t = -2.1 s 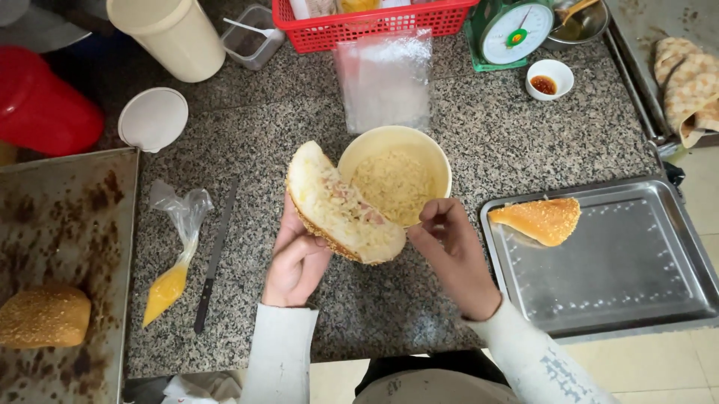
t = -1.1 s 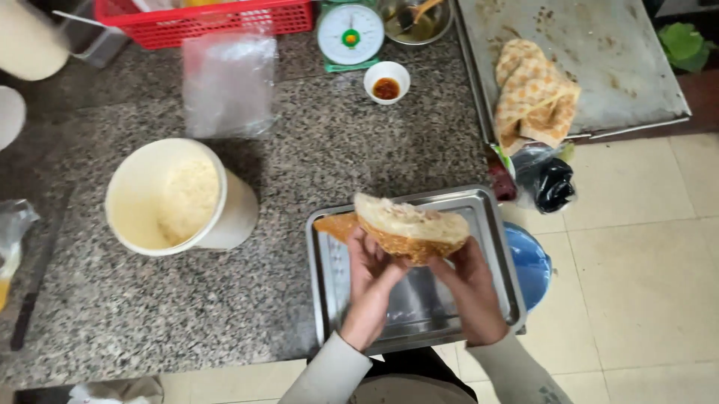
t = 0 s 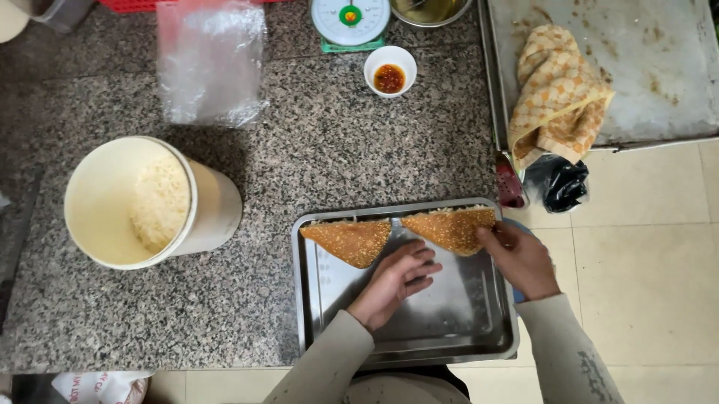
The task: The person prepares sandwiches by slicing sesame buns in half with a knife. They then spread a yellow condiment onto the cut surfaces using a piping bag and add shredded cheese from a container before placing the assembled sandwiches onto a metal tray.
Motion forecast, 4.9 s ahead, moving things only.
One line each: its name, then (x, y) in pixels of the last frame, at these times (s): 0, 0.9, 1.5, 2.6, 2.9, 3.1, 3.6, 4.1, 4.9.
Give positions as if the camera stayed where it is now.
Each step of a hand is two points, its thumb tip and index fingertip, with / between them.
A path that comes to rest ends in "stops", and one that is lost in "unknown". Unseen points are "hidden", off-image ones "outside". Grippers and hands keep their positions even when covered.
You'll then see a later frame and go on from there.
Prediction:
filled triangular sesame bun half: (453, 228) hidden hidden hidden hidden hidden (365, 247) stops
whole sesame bun: outside outside outside outside outside (37, 268) (108, 254) stops
serrated knife with dark handle: (15, 257) (15, 257) (15, 257) (15, 257) (15, 257) (15, 257) (15, 257) (17, 248) (113, 272)
left hand: (423, 259)/(426, 243) outside outside outside outside outside/(35, 230) (83, 232)/(112, 227) (11, 294)/(2, 278) (101, 316)/(104, 299)
right hand: (473, 225)/(495, 225) (211, 274)/(211, 271) (98, 284)/(112, 280) (134, 271)/(145, 262) (149, 255)/(171, 232) (134, 260)/(156, 228) (130, 267)/(162, 230) (120, 293)/(155, 264) (122, 322)/(147, 299)

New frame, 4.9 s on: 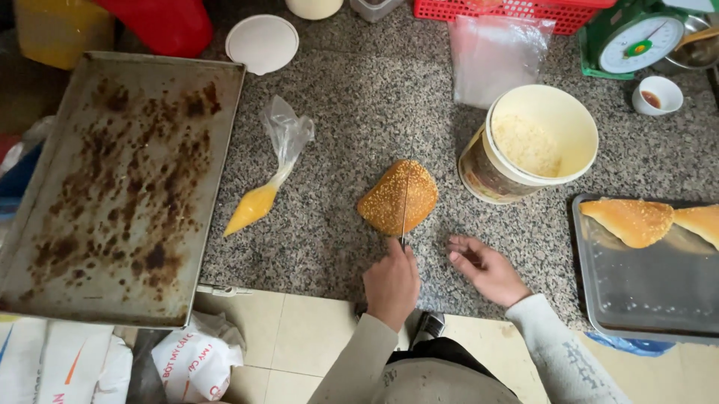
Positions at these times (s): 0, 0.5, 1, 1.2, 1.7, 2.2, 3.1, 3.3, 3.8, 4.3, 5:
serrated knife with dark handle: (404, 215) (406, 205) (406, 204) (408, 201) (408, 200) (406, 198) (404, 204) (405, 201) (404, 205) stops
right hand: (449, 254)/(448, 243) (447, 268)/(447, 255) (435, 248)/(437, 232) (415, 223)/(419, 193) (408, 225)/(410, 191) stops

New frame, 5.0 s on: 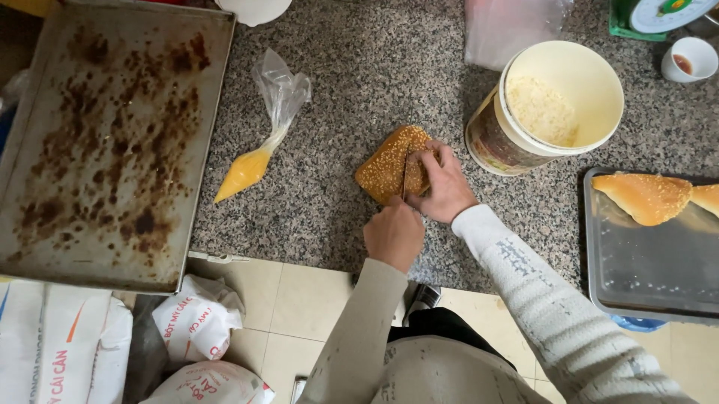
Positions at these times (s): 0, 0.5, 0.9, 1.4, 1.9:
serrated knife with dark handle: (404, 180) (403, 198) (402, 203) (402, 197) (398, 222)
left hand: (415, 218)/(398, 214) (413, 233)/(396, 228) (411, 230)/(393, 222) (411, 221)/(392, 214) (406, 242)/(388, 232)

